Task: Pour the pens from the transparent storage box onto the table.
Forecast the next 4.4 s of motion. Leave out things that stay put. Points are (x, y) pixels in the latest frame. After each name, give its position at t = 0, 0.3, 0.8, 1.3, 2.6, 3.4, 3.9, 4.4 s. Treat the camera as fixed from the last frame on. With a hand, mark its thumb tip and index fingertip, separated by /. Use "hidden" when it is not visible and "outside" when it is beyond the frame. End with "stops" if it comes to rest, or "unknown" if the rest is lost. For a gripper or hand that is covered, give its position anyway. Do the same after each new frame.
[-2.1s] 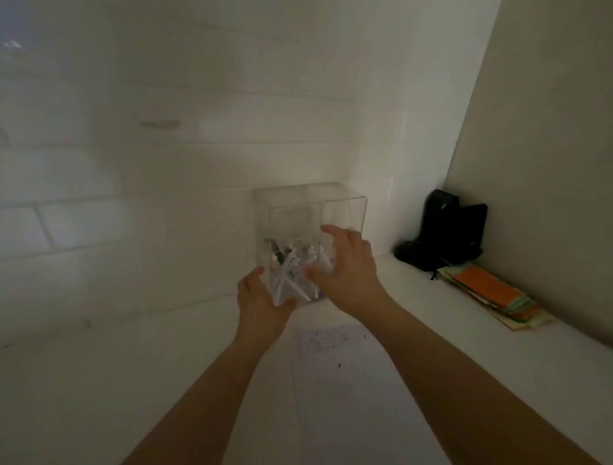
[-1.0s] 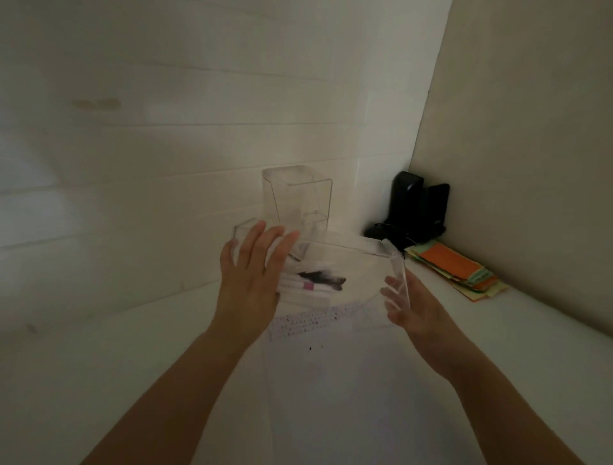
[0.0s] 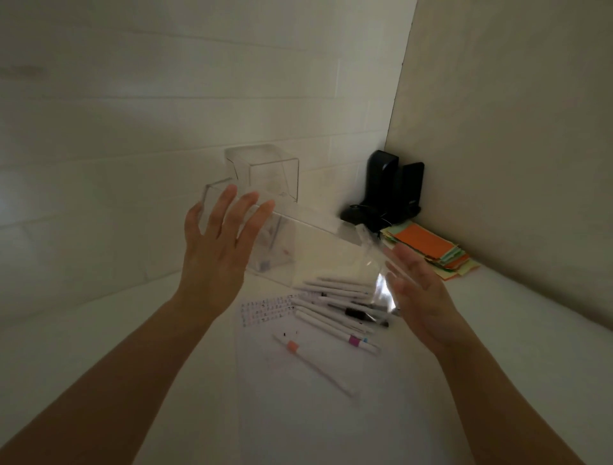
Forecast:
clear plastic storage box: (297, 249) (284, 226) (203, 225) stops
clear plastic storage box with small handle: (264, 198) (264, 198) (264, 198) (260, 200) (301, 288) (319, 265) (340, 240) (325, 190)
bunch of mostly white pens: (340, 309) (340, 309) (340, 309) (340, 309) (340, 309) (347, 330) (338, 323) (338, 323)
translucent red pen: hidden hidden hidden hidden hidden (382, 312) (390, 322) (390, 322)
left hand: (233, 231)/(258, 195) (273, 274)/(220, 223) (223, 264)/(169, 240) (218, 261)/(166, 238) (256, 274)/(287, 248) (262, 261)/(308, 226) (290, 243)/(322, 198) (327, 246)/(271, 187)
right hand: (378, 281)/(389, 244) (319, 234)/(347, 199) (251, 248)/(264, 204) (237, 212)/(297, 177) (419, 349)/(416, 267) (398, 325)/(424, 273) (388, 299)/(434, 242) (302, 235)/(369, 184)

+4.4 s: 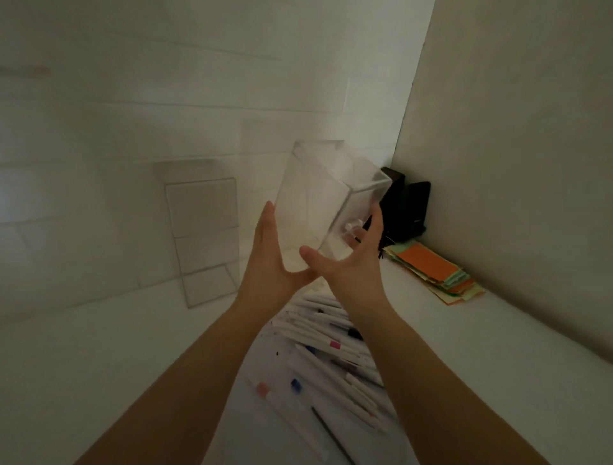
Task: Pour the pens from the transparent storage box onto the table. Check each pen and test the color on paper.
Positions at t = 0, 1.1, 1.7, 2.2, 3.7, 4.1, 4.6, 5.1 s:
clear plastic storage box with small handle: (328, 206) (267, 224) stops
bunch of mostly white pens: (330, 340) (348, 354) (358, 361) (361, 351) (357, 323) (358, 324) (345, 319) (347, 322)
translucent red pen: (388, 348) (388, 348) (388, 348) (411, 356) (445, 319) (431, 315) (414, 291) (403, 385)
white pen with peach band: (287, 418) (287, 418) (287, 418) hidden (352, 353) (367, 355) (363, 353) (357, 357)
translucent pen with blue end: (324, 425) (324, 425) (329, 406) (346, 401) (333, 348) (360, 349) (355, 346) (353, 352)
white sheet of paper with scribbles: (311, 407) (311, 407) (311, 407) (311, 407) outside outside outside outside
left hand: (326, 264)/(272, 199) (301, 341)/(312, 321) (290, 341)/(287, 313) (340, 447)/(330, 361) (364, 424)/(354, 393) (378, 412)/(363, 343) (370, 383)/(357, 349) (357, 394)/(359, 380)
right hand: (301, 251)/(373, 202) (429, 448)/(396, 440) (391, 442)/(385, 422) (350, 414)/(339, 361) (461, 345)/(447, 318) (454, 341)/(433, 320) (426, 330)/(411, 292) (349, 368)/(364, 389)

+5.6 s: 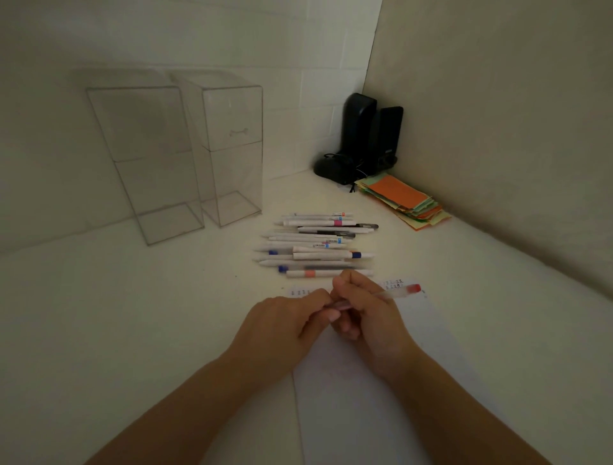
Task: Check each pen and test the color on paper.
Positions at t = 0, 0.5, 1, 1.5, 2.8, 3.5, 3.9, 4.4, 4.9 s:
translucent red pen: (374, 297) (432, 285) (410, 277) (400, 280) (390, 280) (375, 290) (371, 298) (375, 305) (238, 254)
left hand: (335, 311)/(338, 308) (340, 331)/(331, 301) (311, 343)/(311, 291) (342, 341)/(329, 294) (341, 344)/(333, 296) (316, 309)/(318, 301) (331, 318)/(326, 305) (338, 327)/(330, 324) (239, 272)/(250, 265)
right hand: (331, 283)/(342, 303) (386, 249)/(376, 274) (363, 276)/(378, 284) (351, 284)/(364, 288) (351, 290)/(369, 294) (364, 265)/(351, 292) (355, 273)/(352, 301) (352, 276)/(357, 311) (360, 274)/(351, 260)

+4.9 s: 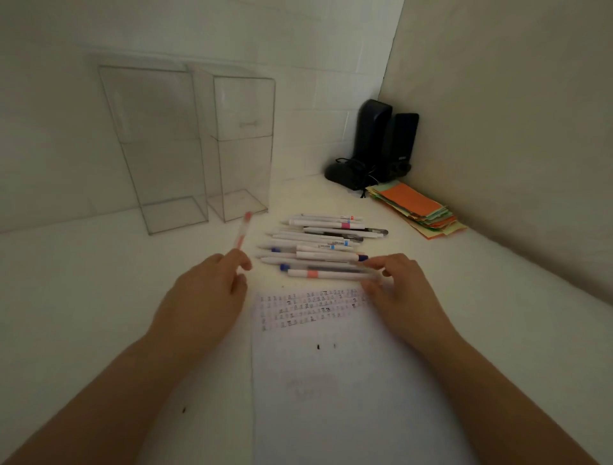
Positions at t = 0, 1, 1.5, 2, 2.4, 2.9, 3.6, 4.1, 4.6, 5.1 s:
translucent red pen: (238, 244) (204, 270) (188, 283) stops
white pen with peach band: (329, 275) (326, 276) (374, 300) (380, 303) (396, 285) (394, 294) (369, 303) (362, 300) (367, 305) (369, 309)
left hand: (238, 265)/(250, 260) (247, 269)/(231, 279) (342, 308)/(346, 308) (356, 322)/(363, 305) (328, 335)/(326, 303) (316, 299)/(330, 274) (333, 320)/(330, 305) (332, 311)/(338, 286) (332, 317)/(303, 325) (345, 322)/(314, 336)
right hand: (366, 278)/(358, 263) (359, 274)/(354, 271) (341, 298)/(350, 298) (367, 269)/(357, 299) (358, 291)/(375, 296) (367, 265)/(356, 293) (356, 276)/(362, 303) (361, 277)/(346, 301) (363, 274)/(353, 307) (361, 278)/(358, 309)

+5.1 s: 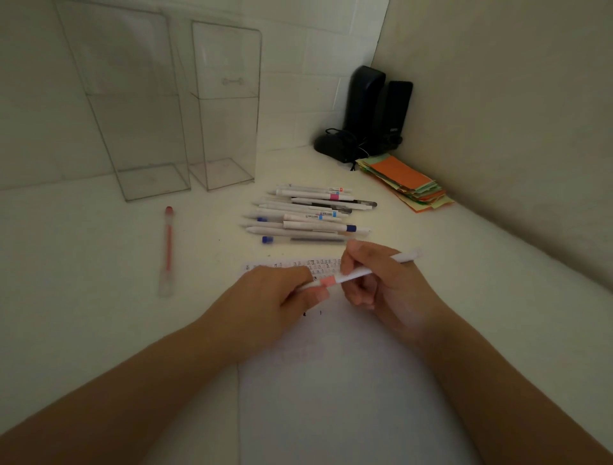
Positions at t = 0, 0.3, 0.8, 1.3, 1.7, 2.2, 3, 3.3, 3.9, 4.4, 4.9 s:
white pen with peach band: (357, 273) (463, 241) outside hidden hidden hidden hidden hidden hidden hidden hidden
translucent pen with blue end: (308, 240) (308, 240) (308, 240) (308, 240) (308, 240) (308, 240) (352, 253) (350, 273) (400, 252) (397, 258) (397, 259)
left hand: (332, 289)/(300, 303) (323, 312)/(312, 307) outside outside outside/(612, 448) (287, 311)/(287, 293) (316, 302)/(315, 266) (303, 282)/(309, 282) (310, 312)/(309, 273) (311, 329)/(316, 284) (309, 320)/(313, 285)
right hand: (349, 245)/(346, 275) (455, 213)/(469, 244) outside outside outside (318, 260)/(314, 255) (342, 255)/(333, 253) (309, 272)/(326, 273) (366, 239)/(357, 249) (346, 264)/(361, 272) (346, 263)/(360, 271)

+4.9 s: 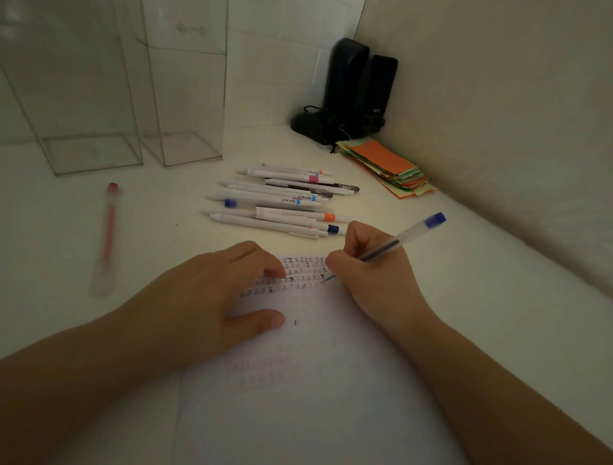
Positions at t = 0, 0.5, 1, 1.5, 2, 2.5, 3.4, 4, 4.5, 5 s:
translucent pen with blue end: (385, 247) (384, 247) (386, 247) (357, 262) (340, 272) (341, 237) (107, 190) (83, 232) stops
white click pen with orange accent: (267, 225) (267, 225) (267, 225) (267, 225) (267, 225) (267, 225) (274, 235) (292, 239) (318, 250) (366, 252)
left hand: (285, 320)/(289, 278) (284, 321)/(290, 281) (285, 320)/(292, 281) (272, 272)/(282, 263) (287, 297)/(298, 271) (284, 278)/(292, 270) (159, 218)/(140, 227) (253, 246)/(255, 227) (280, 281)/(294, 272) (277, 308)/(282, 266)
right hand: (327, 253)/(343, 261) (326, 254)/(343, 263) (329, 255)/(346, 263) (316, 253)/(320, 270) (314, 246)/(307, 281) (318, 236)/(292, 241) (316, 249)/(308, 222) (321, 233)/(317, 230) (350, 213)/(320, 217) (366, 209)/(341, 245)

